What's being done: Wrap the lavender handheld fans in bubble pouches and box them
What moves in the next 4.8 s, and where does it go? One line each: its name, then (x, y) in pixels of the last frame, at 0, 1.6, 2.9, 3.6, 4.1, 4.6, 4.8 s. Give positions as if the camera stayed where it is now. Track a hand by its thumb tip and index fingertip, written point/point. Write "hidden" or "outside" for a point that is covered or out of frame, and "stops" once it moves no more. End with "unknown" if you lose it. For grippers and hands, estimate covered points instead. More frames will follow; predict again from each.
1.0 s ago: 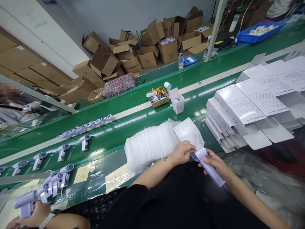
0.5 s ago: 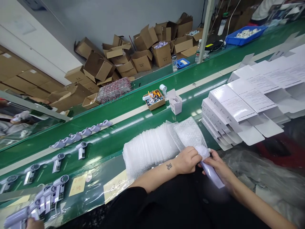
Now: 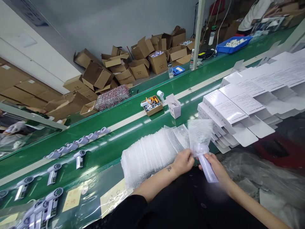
lavender handheld fan: (206, 163) (149, 146) (160, 111) hidden hidden hidden hidden
bubble pouch: (200, 136) (146, 143) (158, 109) hidden hidden hidden hidden
white product box: hidden (205, 119) (163, 115) (162, 112) (169, 109) stops
lavender handheld fan: hidden (109, 174) (109, 174) (109, 174) (112, 172) (202, 159) (217, 173)
left hand: (192, 159)/(195, 158) (132, 138)/(135, 137) (159, 110)/(159, 108) (124, 141)/(125, 141) (113, 171)/(117, 173) (192, 157)/(191, 160) (195, 152)/(195, 150)
right hand: (203, 152)/(204, 154) (206, 133)/(205, 130) (163, 117)/(162, 110) (164, 115)/(163, 108) (163, 150)/(164, 147) (197, 154)/(200, 151) (214, 166)/(213, 160)

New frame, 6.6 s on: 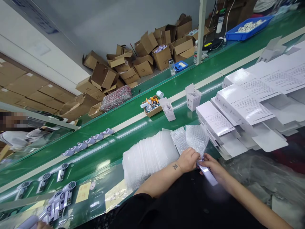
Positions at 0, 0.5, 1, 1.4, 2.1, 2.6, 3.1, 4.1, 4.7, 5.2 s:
lavender handheld fan: (206, 170) (204, 166) (198, 163) (182, 163) (157, 146) (168, 133) (180, 136) hidden hidden hidden
bubble pouch: (196, 139) (192, 141) (186, 149) (181, 164) (156, 143) (166, 132) (179, 135) hidden hidden hidden
white product box: hidden hidden hidden hidden (197, 147) (178, 144) (182, 138) hidden (151, 119) (151, 119)
bubble pouch: hidden hidden hidden hidden (186, 149) (186, 149) (186, 149) (186, 149) (184, 140) (175, 143)
left hand: (196, 157)/(197, 157) (196, 160)/(195, 159) (190, 156)/(192, 154) (176, 164)/(176, 146) (144, 141)/(145, 140) (158, 130)/(156, 131) (182, 142)/(180, 134) (146, 159)/(150, 164) (151, 164)/(154, 167) (142, 175)/(145, 178)
right hand: (199, 162)/(199, 155) (197, 157)/(202, 153) (196, 155)/(198, 156) (194, 163)/(195, 170) (198, 149)/(207, 146) (177, 144)/(181, 135) (180, 145)/(182, 133) unknown

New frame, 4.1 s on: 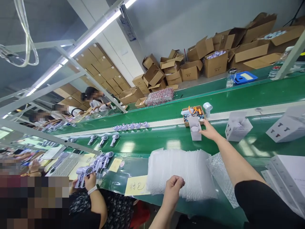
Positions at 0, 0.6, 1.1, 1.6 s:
bubble pouch: (224, 178) (227, 173) (214, 171) (207, 171)
left hand: (182, 177)/(183, 184) (187, 187)/(188, 191) (173, 191)/(174, 196) (160, 165)/(157, 159)

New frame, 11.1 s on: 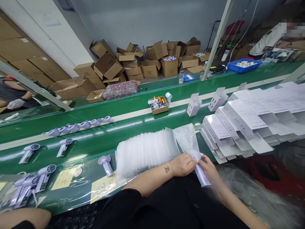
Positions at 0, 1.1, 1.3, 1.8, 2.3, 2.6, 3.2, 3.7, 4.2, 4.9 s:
lavender handheld fan: (200, 170) (199, 157) (196, 155) (172, 134) (188, 140) (187, 141) (185, 142) hidden hidden hidden
bubble pouch: (188, 141) (199, 157) (197, 155) (171, 132) (185, 138) (185, 139) (185, 141) hidden hidden hidden
white product box: hidden hidden hidden (207, 131) (191, 142) (198, 141) (189, 141) (171, 112) (181, 110) (181, 110)
lavender handheld fan: (106, 165) (106, 165) (106, 165) (106, 165) (106, 165) (106, 165) (106, 165) (104, 165) (105, 160) (203, 181)
bubble pouch: hidden hidden hidden hidden hidden hidden (169, 139) (169, 139) (169, 139) (184, 141)
left hand: (193, 166)/(193, 165) (199, 168)/(202, 147) (197, 151)/(193, 149) (162, 126)/(164, 127) (184, 137)/(181, 136) (194, 135)/(193, 132) (180, 152)/(183, 149) (110, 164)/(111, 164) (112, 160)/(111, 163) (191, 160)/(190, 158)
right hand: (195, 159)/(198, 155) (207, 156)/(204, 156) (235, 141)/(249, 138) (214, 144)/(209, 140) (194, 148)/(193, 144) (194, 148)/(193, 144) (189, 148)/(190, 144) (177, 113)/(175, 110) unknown

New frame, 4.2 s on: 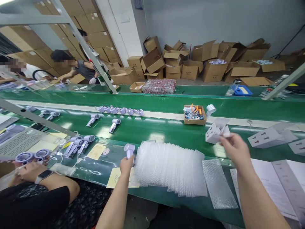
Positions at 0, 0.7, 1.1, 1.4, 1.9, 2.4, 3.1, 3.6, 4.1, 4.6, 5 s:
lavender handheld fan: (129, 153) outside outside outside outside outside outside (215, 209) (205, 187) (230, 178) (240, 180)
bubble pouch: (219, 183) (227, 184) (244, 195) (240, 193) (241, 206) (222, 208) outside (227, 226) (212, 196) (236, 180) (249, 176)
white product box: (268, 190) (268, 190) (268, 190) (268, 190) (268, 190) (268, 190) (268, 190) (268, 190) (228, 176) (220, 170) (228, 176)
left hand: (135, 156)/(133, 159) (228, 213)/(225, 206) (224, 202)/(227, 207) (225, 198)/(227, 201) (220, 221)/(224, 222) outside outside/(242, 212) (201, 183)/(196, 179) (191, 166)/(187, 160) (225, 169)/(220, 166) (238, 172)/(233, 169)

